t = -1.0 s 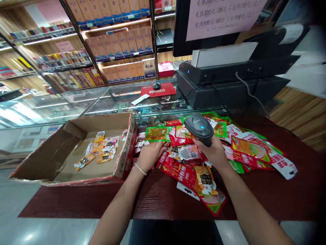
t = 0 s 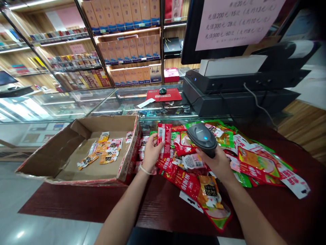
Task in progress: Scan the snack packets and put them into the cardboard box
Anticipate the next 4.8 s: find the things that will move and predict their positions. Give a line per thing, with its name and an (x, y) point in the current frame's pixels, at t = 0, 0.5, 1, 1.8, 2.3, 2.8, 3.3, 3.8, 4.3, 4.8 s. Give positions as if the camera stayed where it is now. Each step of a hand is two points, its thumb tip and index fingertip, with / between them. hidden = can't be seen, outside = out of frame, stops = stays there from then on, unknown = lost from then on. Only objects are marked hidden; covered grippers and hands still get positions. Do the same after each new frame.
black barcode scanner: (202, 138) (189, 151) (198, 142) (200, 139) (201, 138) (204, 137) (192, 145) (193, 144) (196, 142) (197, 140)
long red snack packet: (164, 140) (163, 138) (156, 131) (115, 154) stops
long red snack packet: (166, 165) (166, 165) (166, 165) (166, 165) (173, 174) (163, 134) (158, 132) (160, 131) (100, 134) (100, 146)
left hand: (166, 141)/(163, 134) (162, 142)/(163, 135) (149, 145)/(150, 130) (164, 168)/(172, 155) (162, 173)/(172, 167) (164, 130)/(161, 130) (160, 131)/(157, 135) (162, 131)/(159, 133) (107, 139)/(106, 126) (120, 149)/(122, 137)
right hand: (197, 149)/(198, 141) (190, 164)/(187, 150) (193, 155)/(193, 149) (195, 151)/(195, 148) (197, 150)/(196, 146) (199, 150)/(198, 143) (190, 156)/(190, 144) (192, 155)/(191, 145) (193, 152)/(194, 142) (194, 152)/(194, 147)

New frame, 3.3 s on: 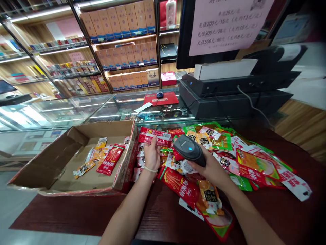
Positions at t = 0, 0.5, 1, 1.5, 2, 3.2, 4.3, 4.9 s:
black barcode scanner: (190, 150) (190, 148) (193, 146) (195, 144) (203, 140) (190, 149) (195, 145) (211, 137)
long red snack packet: (155, 137) (156, 136) (94, 143) (95, 155) (96, 162) stops
long red snack packet: (180, 184) (180, 184) (180, 184) (180, 184) (187, 190) (154, 138) (135, 138) (117, 148)
left hand: (156, 136)/(154, 140) (159, 136)/(156, 138) (101, 147)/(100, 134) (116, 157)/(118, 144) (179, 196)/(185, 180) (161, 142)/(156, 143) (140, 154)/(135, 150) (128, 157)/(127, 142)
right hand: (188, 161)/(188, 148) (190, 160)/(189, 149) (191, 157)/(191, 146) (191, 157)/(192, 151) (199, 153)/(200, 150) (189, 161)/(188, 146) (191, 157)/(192, 152) (204, 148)/(206, 148)

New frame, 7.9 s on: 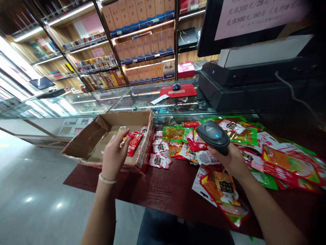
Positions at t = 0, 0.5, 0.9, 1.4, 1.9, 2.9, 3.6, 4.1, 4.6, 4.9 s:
black barcode scanner: (213, 137) (209, 139) (209, 139) (212, 137) (211, 139) (208, 140) (205, 139) (208, 138) (209, 136) (211, 136)
small orange-and-white snack packet: (124, 142) (127, 152) stops
small pink-and-white snack packet: (157, 161) (157, 161) (165, 160) (173, 142) (174, 126) (177, 125) (147, 132) (133, 135) stops
small pink-and-white snack packet: (166, 163) (166, 163) (166, 163) (166, 163) (166, 163) (166, 163) (166, 163) (178, 162) (172, 153) (175, 130)
left hand: (129, 140)/(130, 131) (167, 169)/(168, 156) (171, 170)/(177, 161) (177, 140)/(179, 138) (171, 126)/(171, 123) (173, 128)/(170, 123) (131, 136)/(133, 131) (182, 164)/(179, 154) (172, 158)/(174, 152) (172, 128)/(173, 125)
right hand: (208, 148)/(209, 141) (205, 150)/(205, 144) (204, 150)/(206, 147) (208, 149)/(208, 143) (208, 150)/(207, 143) (204, 151)/(204, 142) (202, 151)/(203, 141) (205, 149)/(206, 140) (207, 148)/(207, 139) (208, 147)/(209, 138)

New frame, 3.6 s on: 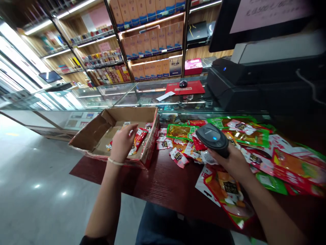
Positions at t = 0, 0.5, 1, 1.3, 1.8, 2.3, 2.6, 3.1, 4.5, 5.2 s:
black barcode scanner: (212, 139) (216, 137) (217, 136) (219, 136) (213, 140) (203, 148) (202, 149) (211, 143) (290, 126) (258, 119)
small pink-and-white snack packet: (151, 129) (137, 131) stops
small pink-and-white snack packet: (179, 158) (182, 160) (177, 150) (181, 128) (180, 131) (179, 129) (179, 128) (180, 124) (131, 139) (131, 139)
small orange-and-white snack packet: hidden hidden hidden hidden hidden (229, 142) (229, 142) (229, 142) (235, 143) (185, 126)
left hand: (136, 131)/(139, 126) (187, 163)/(184, 152) (177, 155)/(179, 150) (179, 125)/(179, 122) (177, 130)/(179, 130) (179, 131)/(178, 126) (170, 127)/(178, 124) (181, 124)/(180, 119) (237, 156)/(248, 146) (187, 126)/(184, 124)
right hand: (209, 150)/(210, 141) (212, 148)/(213, 139) (214, 148)/(215, 138) (215, 147)/(217, 137) (211, 150)/(211, 142) (205, 159)/(202, 142) (206, 161)/(202, 146) (209, 153)/(208, 145) (275, 139)/(285, 129) (244, 133)/(250, 123)

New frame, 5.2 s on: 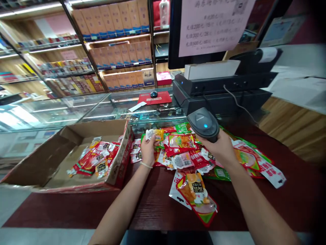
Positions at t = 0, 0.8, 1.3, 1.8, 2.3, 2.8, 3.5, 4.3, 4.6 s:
black barcode scanner: (203, 125) (175, 153) (182, 149) (184, 144) (198, 134) (201, 131) (180, 148) (179, 149) (183, 145)
small orange-and-white snack packet: (155, 135) (149, 138) (151, 136) (90, 146) hidden hidden hidden hidden hidden
small pink-and-white snack packet: (182, 161) (182, 161) (182, 161) (182, 161) (182, 161) (182, 161) (151, 141) (151, 140) (128, 131)
left hand: (155, 136)/(153, 134) (148, 140)/(147, 138) (150, 139)/(149, 134) (93, 147)/(91, 136) (143, 150)/(146, 139) (182, 167)/(184, 157) (152, 142)/(152, 139) (151, 140)/(151, 136) (120, 146)/(123, 131)
right hand: (196, 137)/(199, 128) (176, 165)/(173, 148) (180, 159)/(179, 152) (182, 155)/(181, 148) (193, 144)/(194, 136) (197, 142)/(197, 137) (182, 160)/(180, 146) (180, 160)/(178, 150) (182, 156)/(181, 148)

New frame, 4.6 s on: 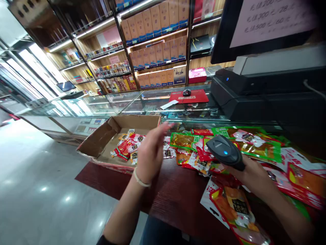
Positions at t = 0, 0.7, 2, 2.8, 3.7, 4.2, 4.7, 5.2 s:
black barcode scanner: (225, 152) (238, 147) (259, 140) (227, 151) (214, 163) (222, 157) (234, 146) (270, 137)
small orange-and-white snack packet: (240, 208) (240, 208) (203, 144) (179, 134) (179, 137) (180, 138) (131, 126) hidden
left hand: (163, 140)/(169, 125) (141, 140)/(141, 132) (201, 146)/(198, 137) (179, 136)/(184, 136) (179, 140)/(179, 139) (183, 138)/(182, 136) (131, 135)/(133, 123) (215, 148)/(223, 142)
right hand: (223, 164)/(221, 155) (236, 159)/(235, 151) (255, 153)/(253, 147) (226, 163)/(223, 154) (219, 180)/(212, 159) (221, 171)/(217, 158) (229, 158)/(228, 150) (258, 148)/(261, 150)

